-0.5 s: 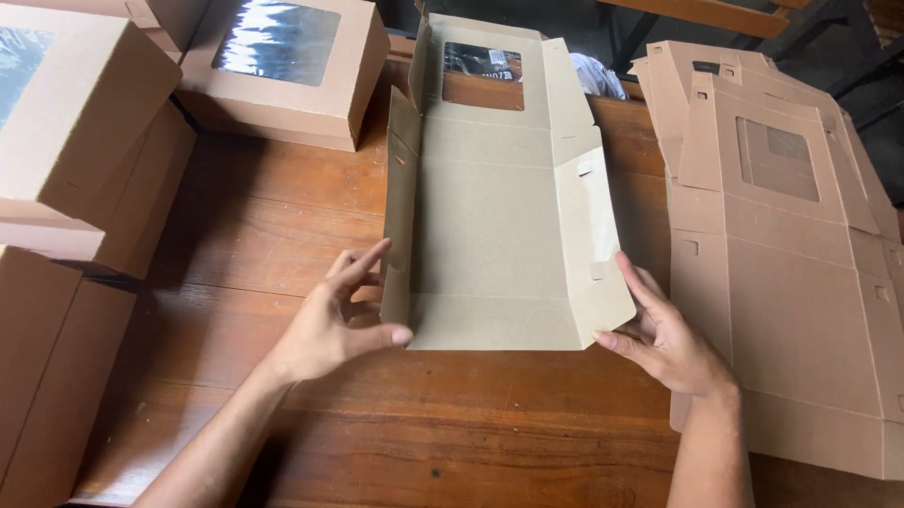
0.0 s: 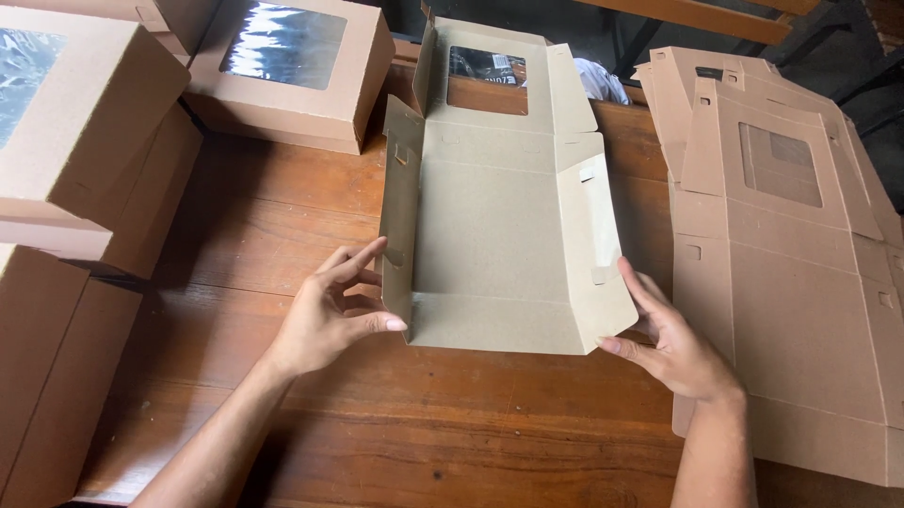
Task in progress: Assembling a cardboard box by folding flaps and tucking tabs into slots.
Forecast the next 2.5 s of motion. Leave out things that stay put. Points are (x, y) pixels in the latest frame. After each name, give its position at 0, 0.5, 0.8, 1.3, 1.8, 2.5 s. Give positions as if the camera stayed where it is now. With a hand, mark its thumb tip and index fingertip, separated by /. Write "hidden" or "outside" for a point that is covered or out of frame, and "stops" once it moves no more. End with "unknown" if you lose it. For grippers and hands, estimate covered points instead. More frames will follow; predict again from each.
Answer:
unfolded cardboard box with window: (493, 200) (481, 199) (473, 191) (474, 206) stops
left hand: (402, 331)/(380, 241) (402, 297)/(376, 264) (369, 271)/(371, 281) (357, 260)/(351, 277) (358, 266)/(345, 293) (398, 276)/(380, 276)
right hand: (609, 344)/(624, 257) (594, 351)/(605, 267) (601, 315)/(614, 263) (575, 331)/(584, 298) (538, 323)/(533, 316) (507, 331)/(542, 321)

